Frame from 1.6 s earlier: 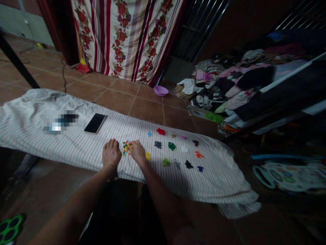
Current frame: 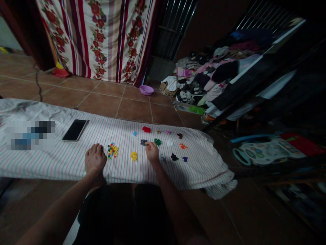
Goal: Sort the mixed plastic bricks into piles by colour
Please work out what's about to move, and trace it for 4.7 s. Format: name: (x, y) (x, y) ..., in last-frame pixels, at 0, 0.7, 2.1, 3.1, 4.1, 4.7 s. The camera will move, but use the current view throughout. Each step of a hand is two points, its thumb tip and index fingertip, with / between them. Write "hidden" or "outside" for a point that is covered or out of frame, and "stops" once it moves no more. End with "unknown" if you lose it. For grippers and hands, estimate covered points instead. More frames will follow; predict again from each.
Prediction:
small green brick: (146, 144) (160, 143) (157, 141) hidden hidden hidden
right hand: (148, 147)/(144, 144) (162, 146)/(159, 142) (159, 144)/(156, 141) (148, 161)/(146, 158) (163, 162)/(159, 158) (162, 159)/(159, 158)

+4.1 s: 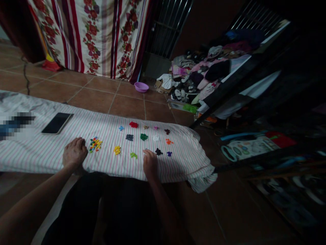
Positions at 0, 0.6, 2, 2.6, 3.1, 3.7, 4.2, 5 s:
right hand: (146, 156)/(142, 152) (146, 153)/(144, 152) (147, 151)/(145, 150) (147, 152)/(143, 150) (151, 151)/(148, 147) (109, 144)/(106, 144) (96, 144)/(94, 144) (96, 145)/(93, 145)

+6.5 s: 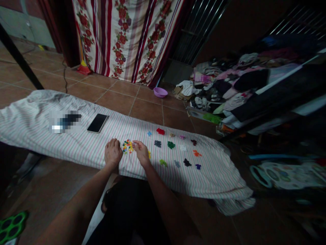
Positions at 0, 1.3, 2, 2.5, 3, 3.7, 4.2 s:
small grey brick: (132, 142) (179, 165) (177, 166) hidden hidden hidden hidden
right hand: (135, 143)/(132, 142) (180, 169)/(178, 163) (178, 170)/(176, 168) (166, 164)/(163, 162) (132, 150)/(129, 147) (125, 143)/(122, 142) (125, 142)/(122, 141)

